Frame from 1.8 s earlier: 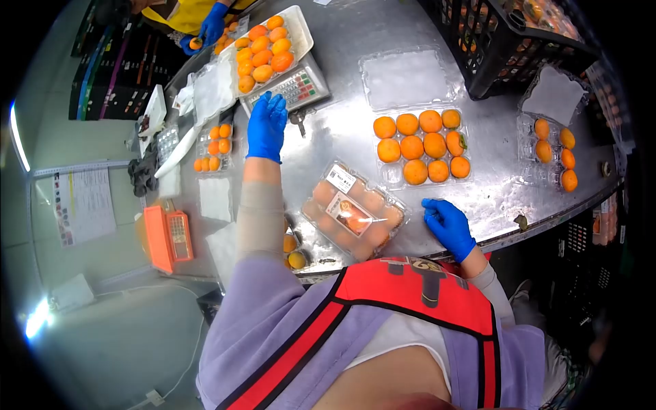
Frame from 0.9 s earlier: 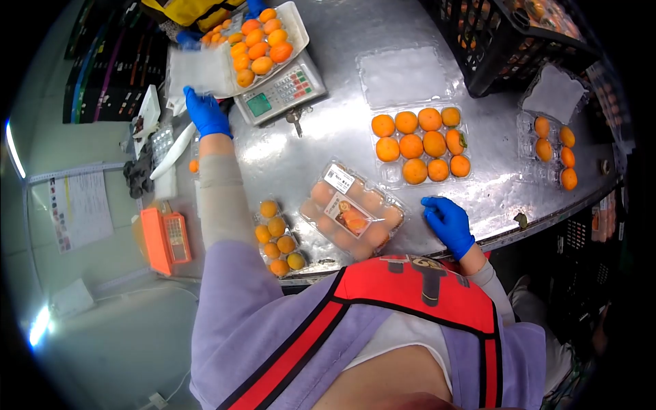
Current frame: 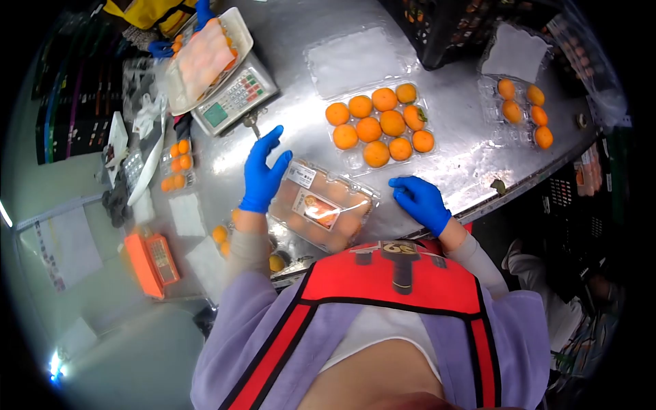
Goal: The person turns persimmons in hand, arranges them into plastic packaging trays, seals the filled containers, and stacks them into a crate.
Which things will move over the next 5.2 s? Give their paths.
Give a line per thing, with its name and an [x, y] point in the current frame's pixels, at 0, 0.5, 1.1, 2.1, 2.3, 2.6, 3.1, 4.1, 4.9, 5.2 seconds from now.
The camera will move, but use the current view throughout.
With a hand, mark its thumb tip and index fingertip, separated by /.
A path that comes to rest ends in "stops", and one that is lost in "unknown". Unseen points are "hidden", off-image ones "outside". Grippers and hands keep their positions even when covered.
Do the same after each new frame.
large persimmon with green calyx: [414, 117] [414, 117] [419, 115] [392, 135] [392, 138] [398, 141] [405, 140] [396, 147] [384, 146] [389, 150]
left hand: [292, 156]/[281, 130] [379, 145]/[375, 119] [381, 158]/[378, 130] [398, 165]/[393, 106] [388, 166]/[392, 105] [402, 174]/[390, 101] [381, 156]/[387, 102] [405, 181]/[368, 90] [376, 162]/[378, 105] [387, 172]/[379, 105]
right hand: [398, 195]/[394, 182] [427, 157]/[429, 139] [425, 119]/[427, 110] [431, 154]/[430, 112] [429, 164]/[415, 109] [413, 159]/[411, 106] [400, 164]/[432, 110] [410, 165]/[413, 103] [392, 176]/[409, 117] [398, 155]/[412, 102]

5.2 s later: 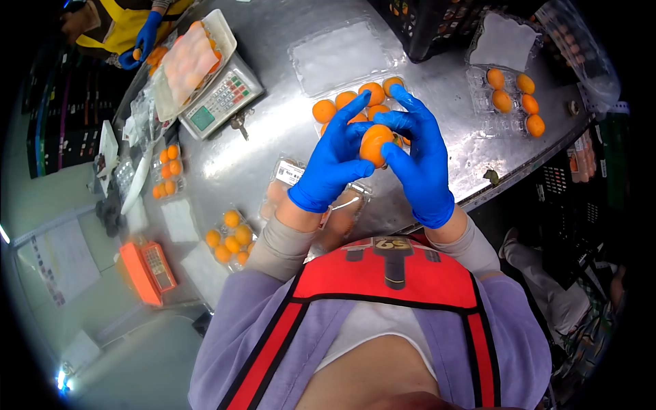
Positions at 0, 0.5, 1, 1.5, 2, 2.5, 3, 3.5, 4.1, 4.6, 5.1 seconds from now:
large persimmon with green calyx: [377, 146] [374, 137] [368, 135] [350, 128] [369, 138] [213, 140] [173, 185] [177, 182] stops
orange persimmon: [411, 135] [411, 135] [411, 135] [411, 135] [411, 135] [411, 135] [411, 135] [411, 135] [412, 133] [413, 146] [386, 148]
left hand: [376, 168]/[365, 100] [379, 163]/[339, 87] [374, 161]/[334, 91] [362, 157]/[306, 82] [372, 167]/[322, 92] [235, 142]/[203, 131] [182, 180]/[168, 187] [183, 178]/[173, 183] [321, 131]/[310, 102] [383, 148]/[381, 112] [386, 165]/[381, 111]
right hand: [386, 150]/[398, 95] [406, 148]/[422, 101] [386, 164]/[400, 115] [410, 174]/[421, 124] [381, 139]/[382, 106] [365, 105]/[354, 96] [348, 110]/[337, 102] [428, 105]/[422, 93] [416, 146]/[419, 118] [425, 159]/[421, 113] [397, 173]/[404, 109]

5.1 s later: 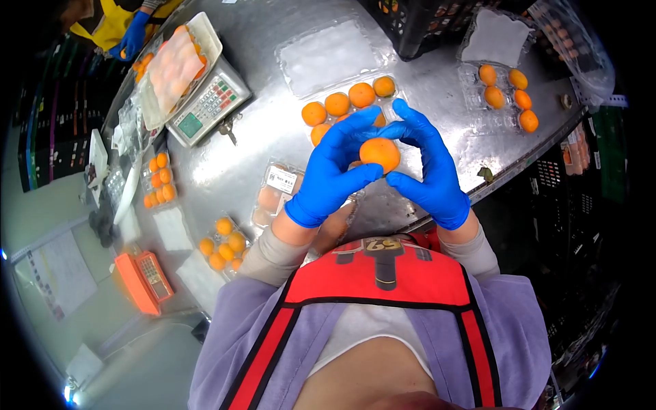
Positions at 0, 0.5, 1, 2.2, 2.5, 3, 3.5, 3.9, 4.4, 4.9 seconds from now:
orange persimmon: [379, 155] [374, 141] [371, 144] [375, 149] [370, 149] [365, 150] [364, 146] [379, 149] [335, 146] [170, 193]
left hand: [379, 171]/[373, 115] [375, 164]/[354, 109] [375, 168]/[350, 104] [348, 128]/[357, 109] [362, 151]/[368, 122] [362, 150]/[364, 119] [373, 168]/[350, 98] [388, 172]/[360, 100] [343, 167]/[326, 118] [174, 191]/[159, 191]
right hand: [391, 179]/[397, 113] [383, 161]/[368, 128] [370, 163]/[381, 121] [378, 168]/[408, 108] [372, 166]/[385, 127] [369, 172]/[382, 122] [390, 157]/[382, 100] [394, 129]/[357, 128] [351, 129]/[334, 114] [323, 137]/[321, 116]

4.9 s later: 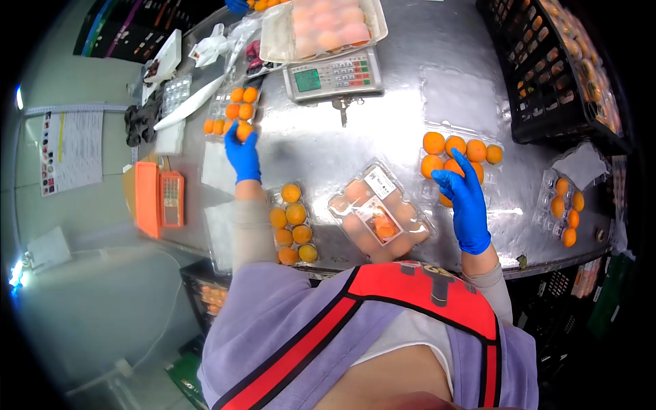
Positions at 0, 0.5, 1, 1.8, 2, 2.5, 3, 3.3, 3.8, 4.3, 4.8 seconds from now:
large persimmon with green calyx: [243, 129] [243, 129] [243, 129] [242, 127] [238, 129] [229, 128] stops
orange persimmon: [244, 131] [219, 124] [232, 131] [269, 135] [269, 135] [269, 135] [268, 135] [249, 129] [241, 129] stops
small orange persimmon: [228, 127] hidden hidden hidden hidden [220, 109] stops
left hand: [253, 132]/[236, 124] [226, 121]/[209, 118] [240, 132]/[225, 121] [248, 133]/[231, 126] [245, 134]/[230, 128] [227, 108]/[213, 112] [277, 135]/[260, 118] [262, 128]/[244, 116] [245, 134]/[230, 130] [236, 127]/[232, 131] [316, 106]/[310, 88]
right hand: [456, 177]/[454, 155] [444, 177]/[440, 156] [433, 175]/[430, 156] [432, 180]/[428, 161] [431, 179]/[428, 160] [430, 173]/[427, 156] [430, 176]/[427, 158] [441, 183]/[437, 163] [442, 186]/[438, 167] [520, 197]/[518, 180] [497, 164]/[515, 145]

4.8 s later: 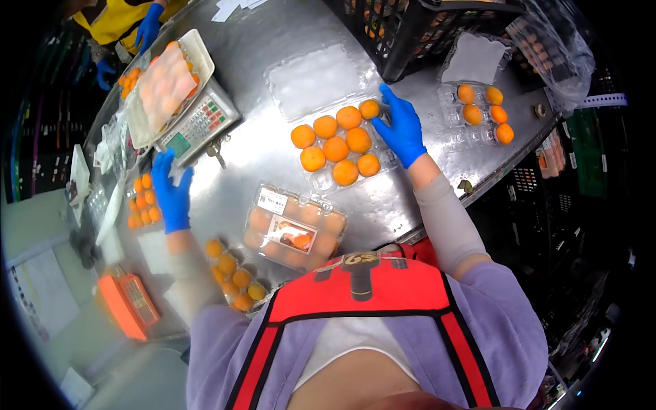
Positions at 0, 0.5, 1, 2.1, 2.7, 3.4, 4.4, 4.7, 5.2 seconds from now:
small yellowish persimmon: [370, 109] [373, 110] [355, 146] [202, 260] [203, 256] [203, 257] [203, 257] [201, 258] [190, 271]
yellow-orange persimmon: [195, 270] [195, 270] [195, 270] hidden hidden [194, 269] [204, 284] stops
left hand: [185, 168]/[173, 156] [324, 145]/[313, 114] [353, 163]/[343, 130] [208, 262]/[194, 257] [207, 260]/[190, 256] [200, 269]/[185, 270] [227, 298]/[210, 291] [205, 264]/[187, 262] [195, 269]/[181, 266]
right hand: [376, 116]/[383, 88] [375, 124]/[389, 84] [353, 166]/[374, 115] [395, 194]/[396, 160] [393, 162]/[396, 126] [374, 163]/[372, 130] [377, 168]/[374, 135] stops

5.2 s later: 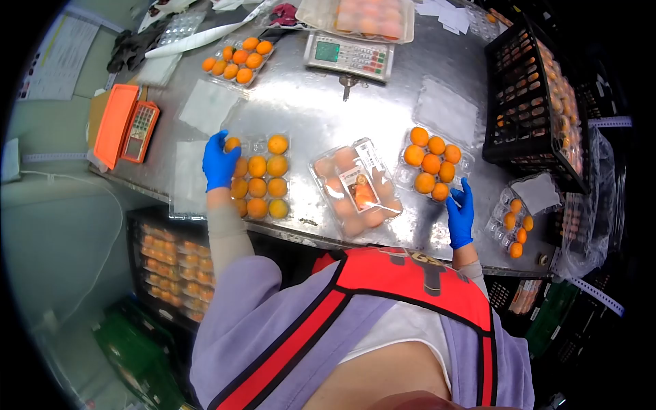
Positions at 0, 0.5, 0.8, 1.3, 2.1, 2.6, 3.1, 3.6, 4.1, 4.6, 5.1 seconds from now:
orange persimmon: [440, 192] [440, 192] [439, 192] [448, 184] [442, 171] [435, 167] [418, 183] [404, 171] [410, 163] [401, 153] [295, 162]
left hand: [240, 148]/[228, 134] [246, 136]/[238, 129] [363, 154]/[362, 138] [409, 182]/[413, 163] [450, 189]/[450, 122] [436, 182]/[443, 135] [416, 194]/[427, 162] [403, 189]/[402, 153] [414, 179]/[411, 147] [404, 169]/[400, 128] [305, 173]/[283, 147]
right hand: [447, 199]/[463, 180] [457, 197]/[476, 179] [445, 192]/[463, 165] [447, 192]/[472, 163] [446, 192]/[487, 144] [443, 177]/[466, 136] [421, 178]/[437, 138] [408, 186]/[427, 141] [409, 175]/[434, 129] [409, 172]/[431, 127] [380, 188]/[390, 142]

